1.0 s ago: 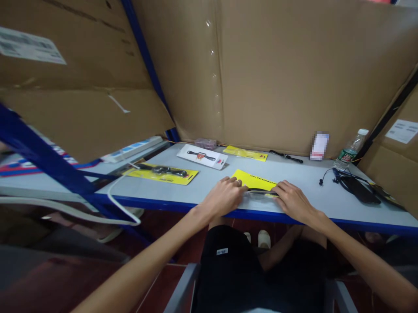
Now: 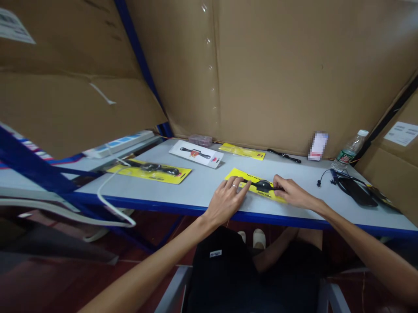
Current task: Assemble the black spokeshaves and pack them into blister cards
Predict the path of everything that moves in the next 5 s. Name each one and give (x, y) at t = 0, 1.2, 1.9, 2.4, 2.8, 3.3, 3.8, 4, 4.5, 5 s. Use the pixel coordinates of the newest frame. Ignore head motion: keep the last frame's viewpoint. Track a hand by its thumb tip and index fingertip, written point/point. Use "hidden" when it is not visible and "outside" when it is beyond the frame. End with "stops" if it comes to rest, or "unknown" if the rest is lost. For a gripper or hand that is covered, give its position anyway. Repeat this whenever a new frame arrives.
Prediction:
black spokeshave: (263, 185) (258, 190) (302, 163) (273, 177) (258, 190) (257, 191) (259, 191) (259, 192) (263, 185) (261, 190)
clear plastic blister: (260, 192) (257, 195) (261, 196) (264, 204) (255, 196) (256, 196) (259, 196) (258, 197) (262, 191) (260, 196)
left hand: (239, 190)/(251, 181) (239, 193)/(250, 186) (232, 188)/(240, 188) (232, 189)/(240, 188) (234, 187)/(236, 190) (234, 190)/(240, 191) (239, 193)/(245, 187) (242, 194)/(246, 189) (243, 186)/(247, 187) (240, 189)/(245, 190)
right hand: (275, 191)/(275, 190) (273, 188)/(270, 192) (323, 146)/(318, 151) (262, 155)/(266, 164) (231, 185)/(239, 185) (242, 176)/(236, 180) (282, 196)/(278, 194) (275, 202)/(275, 195) (285, 194)/(278, 191) (274, 203)/(277, 197)

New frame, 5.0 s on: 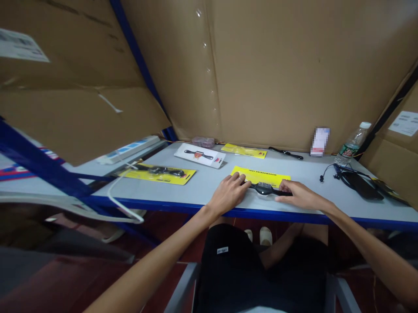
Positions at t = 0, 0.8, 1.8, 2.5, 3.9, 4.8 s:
black spokeshave: (263, 189) (301, 172) (260, 196) (258, 193) (251, 187) (256, 180)
yellow and white backing card: (261, 178) (261, 178) (261, 178) (261, 178) (305, 177) (310, 176)
clear plastic blister: (263, 194) (256, 199) (255, 209) (255, 214) (250, 189) (255, 183)
left hand: (243, 188)/(247, 189) (242, 201)/(241, 203) (260, 202)/(260, 197) (259, 206)/(256, 212) (231, 186)/(237, 179) (258, 187)/(260, 166)
right hand: (276, 200)/(279, 194) (305, 187)/(311, 197) (266, 212)/(256, 198) (262, 213)/(250, 199) (307, 188)/(302, 185) (311, 186)/(309, 181)

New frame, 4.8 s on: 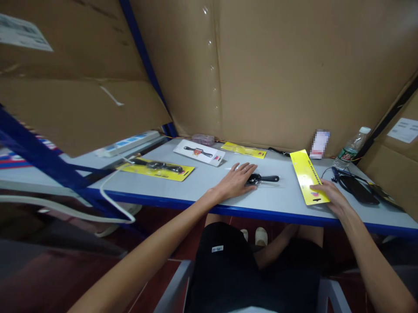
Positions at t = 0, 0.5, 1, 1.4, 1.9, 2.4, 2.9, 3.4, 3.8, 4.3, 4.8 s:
yellow and white backing card: (308, 177) (326, 173) (301, 178) (299, 178) (306, 184) (304, 183) (303, 183) (307, 186) stops
clear plastic blister: (253, 182) (254, 177) (254, 180) (254, 181) (256, 182) (255, 184) (253, 184) (251, 178) (254, 174) (254, 188) (255, 190)
left hand: (256, 186)/(259, 166) (268, 180)/(265, 172) (247, 163)/(252, 154) (233, 184)/(250, 169) (242, 185)/(251, 176) (245, 185)/(255, 177) (250, 187)/(253, 180) (250, 172)/(241, 179) (251, 172)/(244, 178) (242, 183)/(249, 176) (246, 192)/(249, 178)
right hand: (309, 188)/(307, 182) (321, 188)/(319, 182) (303, 187)/(309, 179) (297, 182)/(298, 178) (276, 183)/(277, 178) (310, 185)/(314, 179) (306, 192)/(304, 185) (289, 186)/(286, 178) (271, 176)/(267, 176) (268, 187)/(267, 185) (271, 190)/(270, 188)

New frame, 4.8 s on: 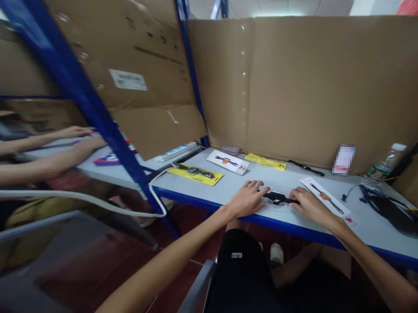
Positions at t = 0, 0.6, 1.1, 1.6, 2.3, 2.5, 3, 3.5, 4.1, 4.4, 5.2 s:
black spokeshave: (276, 198) (281, 196) (304, 182) (281, 191) (280, 195) (280, 192) (314, 196) (284, 208) (281, 207) (280, 196) (277, 194)
yellow and white backing card: (326, 198) (326, 198) (326, 198) (326, 198) (326, 198) (326, 198) (326, 198) (326, 198) (328, 201) (328, 201) (341, 215)
clear plastic blister: (275, 202) (253, 199) (281, 200) (278, 203) (278, 201) (281, 205) (268, 218) (272, 221) (274, 217) (279, 201) (277, 198)
left hand: (267, 203)/(269, 189) (272, 192)/(271, 192) (275, 190)/(270, 191) (277, 189)/(275, 184) (282, 191)/(276, 186) (275, 181)/(279, 185) (277, 186)/(287, 197) (285, 198)/(293, 199) (282, 213)/(287, 194) (283, 200)/(280, 185) (266, 182)/(270, 176)
right hand: (291, 203)/(289, 201) (297, 194)/(295, 196) (312, 198)/(311, 204) (291, 207)/(285, 194) (287, 213)/(289, 213) (285, 209)/(288, 215) (337, 192)/(337, 197) (297, 190)/(300, 192) (332, 201)/(337, 197) (334, 216)/(343, 213) (345, 225)/(348, 226)

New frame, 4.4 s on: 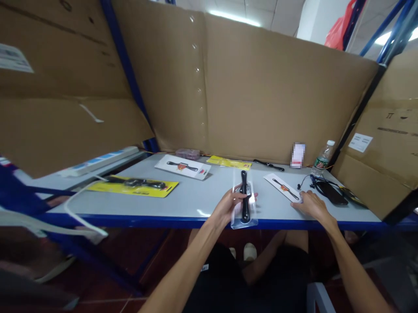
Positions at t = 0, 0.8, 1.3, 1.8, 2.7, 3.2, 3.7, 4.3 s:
black spokeshave: (245, 195) (242, 193) (240, 195) (239, 195) (221, 245) (238, 248) (251, 241) (252, 246)
yellow and white backing card: (287, 191) (294, 201) (275, 229) (292, 225) (297, 189) (298, 175) (260, 163) (258, 168)
clear plastic blister: (244, 200) (242, 197) (240, 198) (239, 200) (220, 259) (237, 255) (250, 241) (251, 246)
left hand: (247, 198)/(245, 184) (230, 183)/(235, 177) (228, 186)/(235, 177) (227, 187)/(235, 178) (217, 238)/(214, 217) (225, 233)/(234, 219) (239, 225)/(248, 213) (237, 229)/(249, 216)
right hand: (293, 203)/(300, 200) (299, 208)/(302, 209) (286, 242)/(280, 233) (295, 242)/(290, 234) unknown

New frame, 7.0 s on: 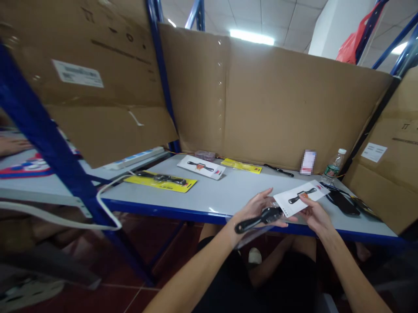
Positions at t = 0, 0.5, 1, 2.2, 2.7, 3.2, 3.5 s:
black spokeshave: (269, 215) (257, 203) (256, 204) hidden hidden hidden hidden
yellow and white backing card: (301, 197) (305, 217) (302, 227) (260, 196) (244, 191) (244, 195) (241, 192)
clear plastic blister: (263, 222) (253, 203) (254, 204) (256, 196) (242, 190) (241, 194) (239, 191)
left hand: (273, 187)/(287, 193) (235, 183)/(237, 183) (238, 188)/(239, 182) (244, 191)/(238, 191) (240, 201)/(256, 181) (242, 201)/(254, 184) (238, 199)/(253, 182)
right hand: (297, 198)/(299, 196) (294, 213)/(298, 209) (333, 230)/(335, 229) (281, 200)/(287, 205) (280, 177)/(282, 170) (248, 169)/(249, 163) (252, 172)/(249, 173)

